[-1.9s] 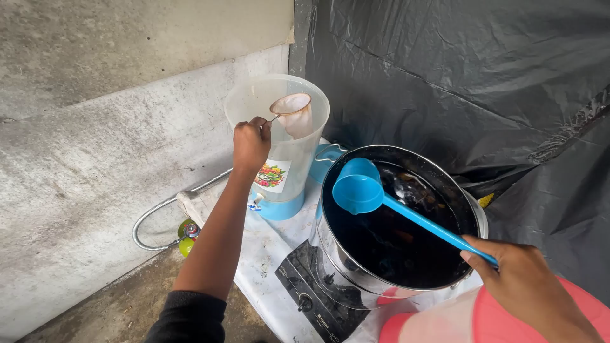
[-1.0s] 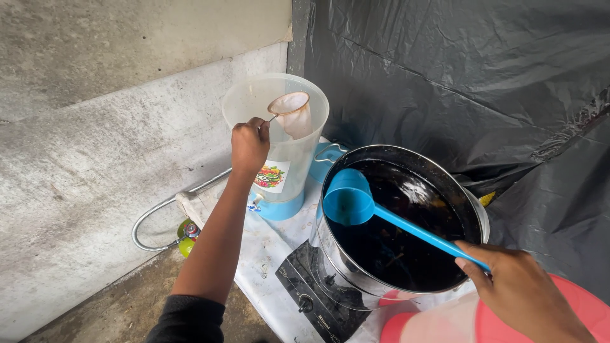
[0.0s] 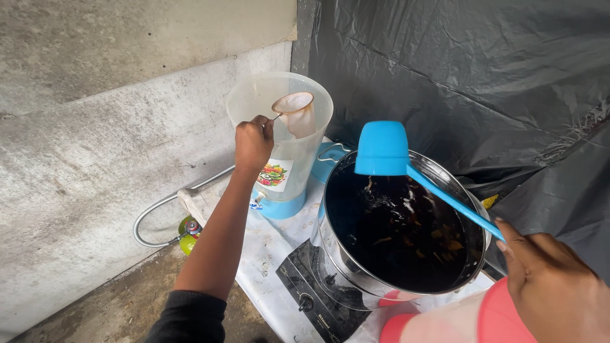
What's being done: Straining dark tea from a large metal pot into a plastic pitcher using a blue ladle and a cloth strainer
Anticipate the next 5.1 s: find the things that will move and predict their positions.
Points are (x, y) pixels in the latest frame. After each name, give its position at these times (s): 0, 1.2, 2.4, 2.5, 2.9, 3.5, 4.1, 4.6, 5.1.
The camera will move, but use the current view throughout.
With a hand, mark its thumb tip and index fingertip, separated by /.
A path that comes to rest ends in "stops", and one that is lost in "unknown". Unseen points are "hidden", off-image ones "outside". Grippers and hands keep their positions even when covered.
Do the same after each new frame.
blue plastic ladle: (404, 165) (370, 201) (371, 207) (371, 208) (370, 209) (369, 210) (391, 199) (394, 198) (404, 187)
cloth strainer with wire handle: (295, 110) (295, 110) (295, 109) (296, 110) (295, 110) (296, 111) (294, 112) (294, 110) (285, 102)
right hand: (510, 243)/(502, 217) (452, 268)/(448, 244) (451, 274)/(446, 250) (450, 274)/(443, 252) (448, 273)/(442, 251) (445, 273)/(436, 250) (463, 254)/(457, 239) (469, 247)/(473, 241) (492, 234)/(493, 246)

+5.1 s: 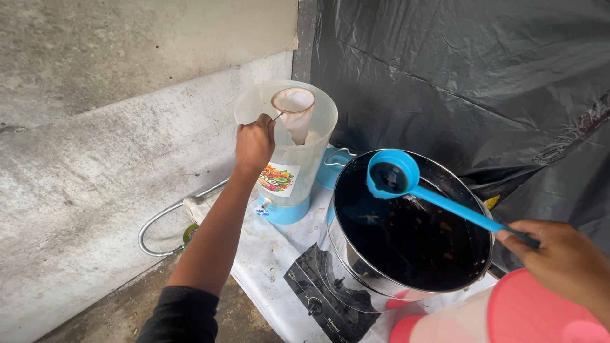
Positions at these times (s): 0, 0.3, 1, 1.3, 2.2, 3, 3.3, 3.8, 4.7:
blue plastic ladle: (413, 189) (424, 162) (358, 95) (334, 81) (322, 78) (324, 83) (319, 81) (314, 78) (421, 201)
cloth strainer with wire handle: (295, 109) (298, 108) (291, 117) (293, 113) (294, 118) stops
right hand: (501, 232)/(501, 244) (523, 204)/(522, 209) (425, 120)/(427, 130) (384, 107)/(392, 107) (368, 107)/(377, 103) (370, 114)/(380, 105) (368, 116)/(378, 106) (374, 117)/(383, 103) (528, 205)/(521, 203)

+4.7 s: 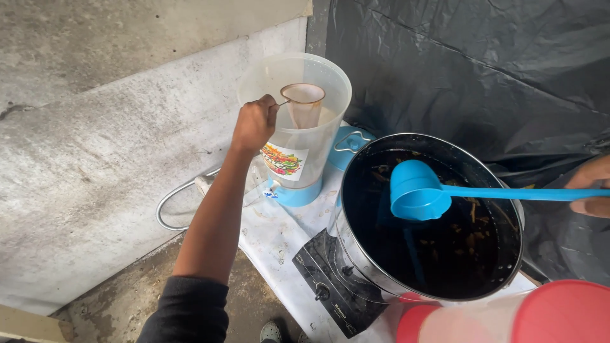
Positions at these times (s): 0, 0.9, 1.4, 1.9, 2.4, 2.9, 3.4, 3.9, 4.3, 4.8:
blue plastic ladle: (442, 191) (440, 190) (448, 182) (428, 151) (401, 110) (365, 53) (344, 55) (332, 58) stops
right hand: (573, 202)/(564, 199) (553, 200)/(548, 203) (559, 191)/(558, 196) unknown

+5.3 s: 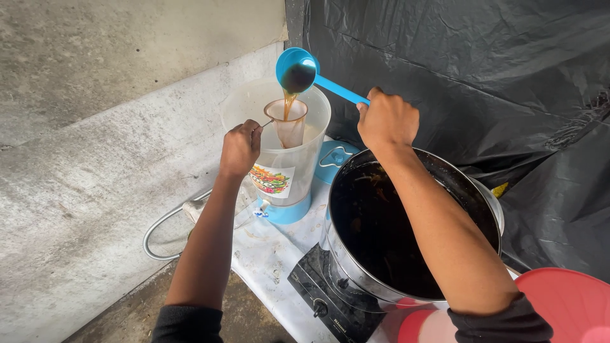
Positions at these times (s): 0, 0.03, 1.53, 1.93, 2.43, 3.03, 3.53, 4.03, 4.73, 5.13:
blue plastic ladle: (315, 79) (315, 79) (363, 106) (426, 177) (434, 203) (407, 202) (421, 192) (401, 189) (387, 201) (415, 218)
right hand: (364, 107)/(373, 104) (363, 107)/(373, 104) (444, 124)/(446, 126) (562, 184)/(564, 185) (537, 208)/(524, 204) (493, 209)/(492, 220) (511, 205)/(514, 217) (529, 209)/(493, 200) (524, 207)/(487, 197) (549, 211)/(515, 206)

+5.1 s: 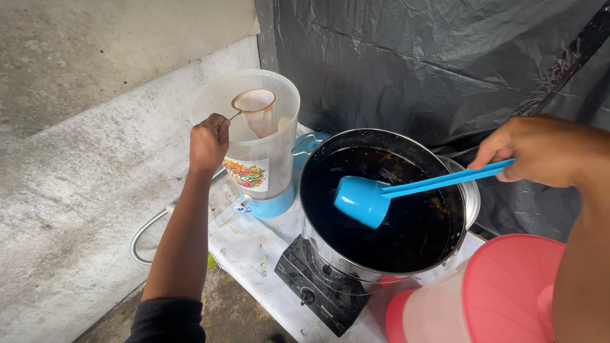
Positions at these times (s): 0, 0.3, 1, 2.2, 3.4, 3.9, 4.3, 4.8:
blue plastic ladle: (383, 193) (383, 163) (379, 186) (394, 178) (403, 162) (384, 124) (321, 81) (284, 49)
right hand: (503, 174)/(474, 173) (517, 161)/(487, 153) (486, 177)/(465, 178) (489, 157)/(480, 165) (501, 151)/(517, 169) (490, 119)/(500, 129) (404, 75)/(418, 85) (330, 51)/(346, 68)

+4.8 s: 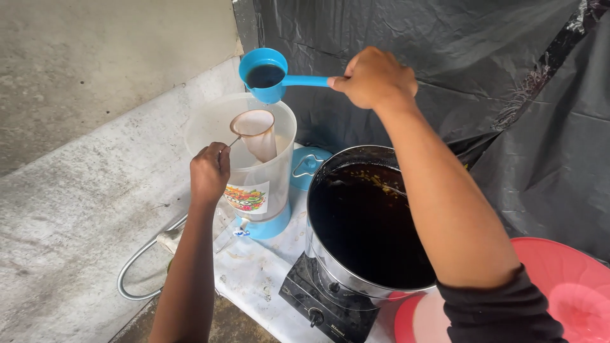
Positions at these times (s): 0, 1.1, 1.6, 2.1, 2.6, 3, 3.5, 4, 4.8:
blue plastic ladle: (284, 80) (277, 93) (277, 92) (280, 91) (279, 90) (277, 92) (268, 90) (288, 80) (392, 153)
right hand: (330, 80)/(346, 95) (323, 104)/(332, 102) (322, 105)/(331, 102) (321, 108)/(332, 103) (320, 110)/(332, 102) (317, 112)/(326, 98) (314, 111)/(323, 104) (340, 108)/(352, 100) (495, 157)/(515, 161)

